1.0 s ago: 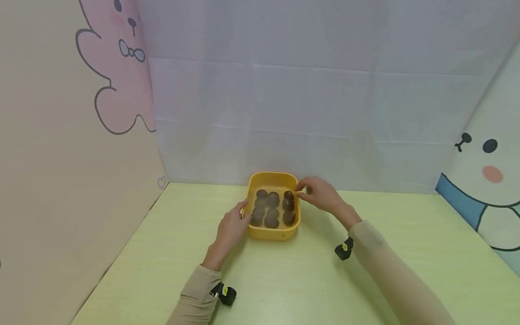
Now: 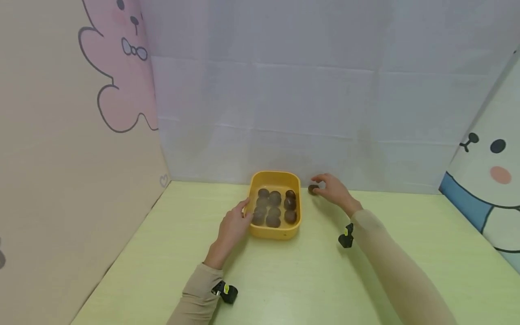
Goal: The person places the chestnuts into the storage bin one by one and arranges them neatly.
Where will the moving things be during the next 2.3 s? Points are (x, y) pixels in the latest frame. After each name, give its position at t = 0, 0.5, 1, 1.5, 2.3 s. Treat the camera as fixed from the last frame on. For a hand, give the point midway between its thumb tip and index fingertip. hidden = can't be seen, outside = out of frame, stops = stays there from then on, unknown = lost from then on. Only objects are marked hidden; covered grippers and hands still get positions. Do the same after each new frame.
dark brown chestnut: (313, 190) (314, 191) (315, 184) (309, 188) (296, 205)
right hand: (312, 185) (310, 191) (311, 186) (305, 191) (292, 206)

